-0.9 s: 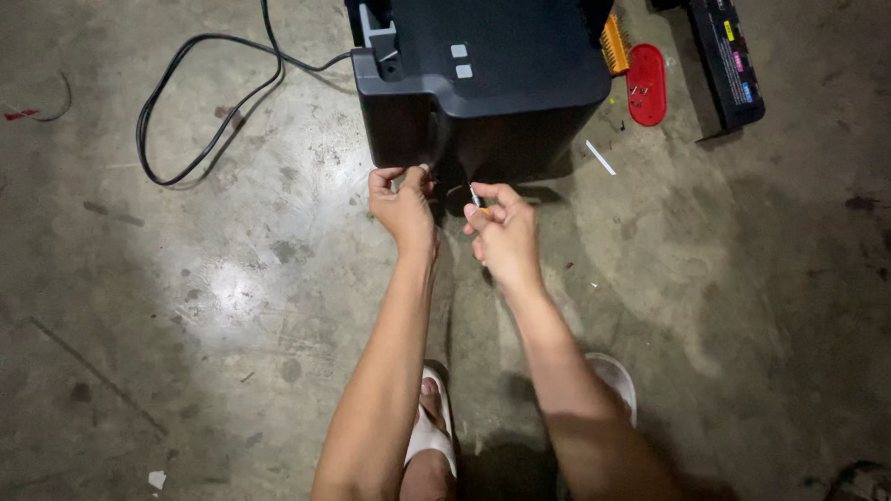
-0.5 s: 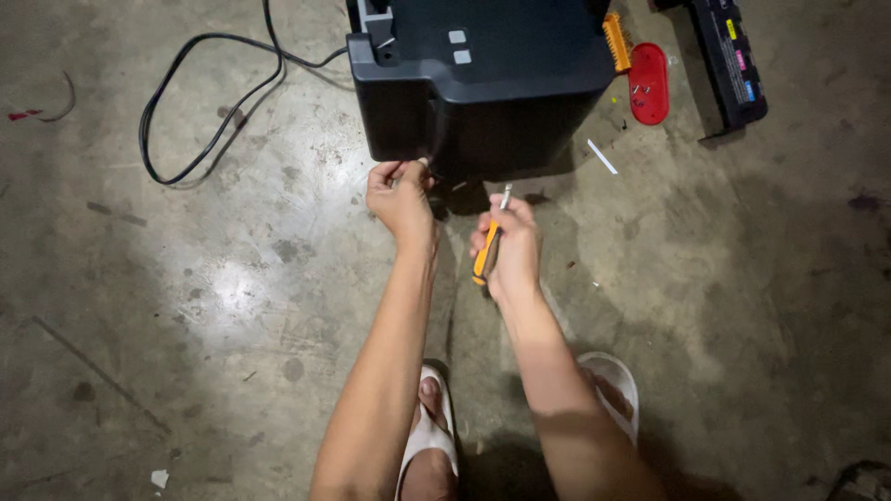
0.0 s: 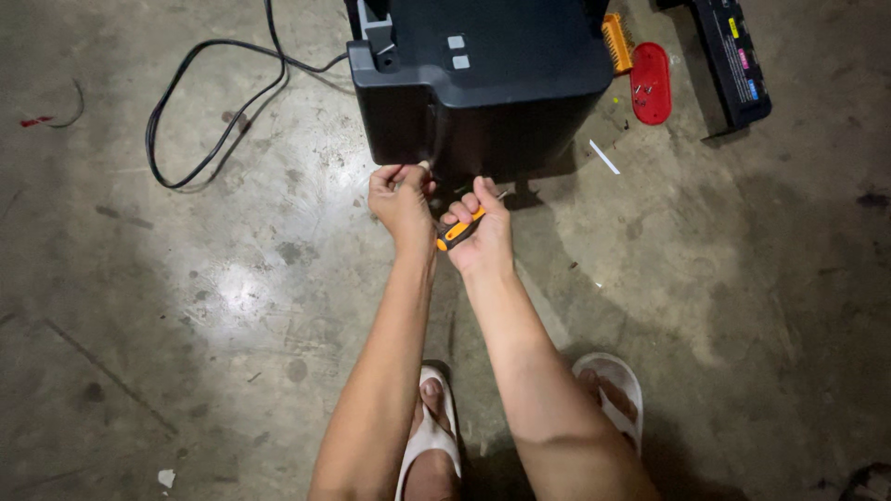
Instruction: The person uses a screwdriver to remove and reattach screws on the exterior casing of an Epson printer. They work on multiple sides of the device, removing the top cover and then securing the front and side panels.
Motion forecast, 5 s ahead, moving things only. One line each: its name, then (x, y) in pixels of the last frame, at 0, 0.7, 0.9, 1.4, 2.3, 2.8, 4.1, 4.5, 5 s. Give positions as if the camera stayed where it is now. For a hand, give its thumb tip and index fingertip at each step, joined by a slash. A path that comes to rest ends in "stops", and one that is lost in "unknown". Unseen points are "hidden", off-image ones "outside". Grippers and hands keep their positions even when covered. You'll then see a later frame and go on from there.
orange and black screwdriver: (465, 227) (487, 199) (487, 195) (491, 194) (491, 201) (485, 203) (492, 235) (480, 229) (488, 226)
black Epson printer: (476, 70) (478, 68) (476, 68) (478, 68) (480, 61) (485, 58) (465, 61) (469, 56) (473, 52)
right hand: (483, 179)/(484, 187) (484, 202)/(480, 186) (485, 196)/(484, 180) (489, 195)/(491, 180) (497, 168)/(476, 194) (495, 173)/(475, 195) (475, 189)/(460, 199) (479, 183)/(462, 194) (486, 173)/(458, 174)

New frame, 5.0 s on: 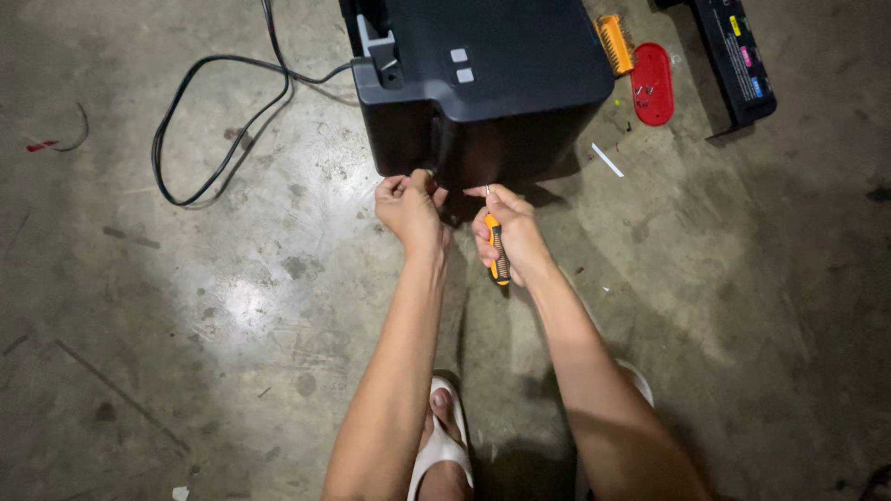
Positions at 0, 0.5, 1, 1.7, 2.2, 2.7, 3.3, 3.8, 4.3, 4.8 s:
orange and black screwdriver: (496, 244) (500, 249) (493, 247) (496, 244) (520, 236) (499, 259) (510, 228) (505, 235) (622, 171) hidden
black Epson printer: (477, 72) (483, 69) (482, 68) (480, 67) (478, 69) (483, 66) (477, 69) (474, 65) (460, 50) (442, 132)
left hand: (422, 171)/(405, 174) (422, 161)/(403, 164) (415, 154)/(406, 161) (411, 152)/(404, 158) (413, 154)/(398, 162) (419, 152)/(396, 163) (414, 157)/(391, 170) (419, 176)/(396, 183) (398, 209)/(401, 206) (340, 270)/(354, 273)
right hand: (493, 192)/(465, 193) (497, 195)/(472, 187) (490, 193)/(468, 185) (492, 184)/(471, 181) (493, 188)/(475, 199) (495, 192)/(475, 203) (486, 189)/(476, 206) (476, 204)/(475, 215) (629, 92)/(611, 116) outside

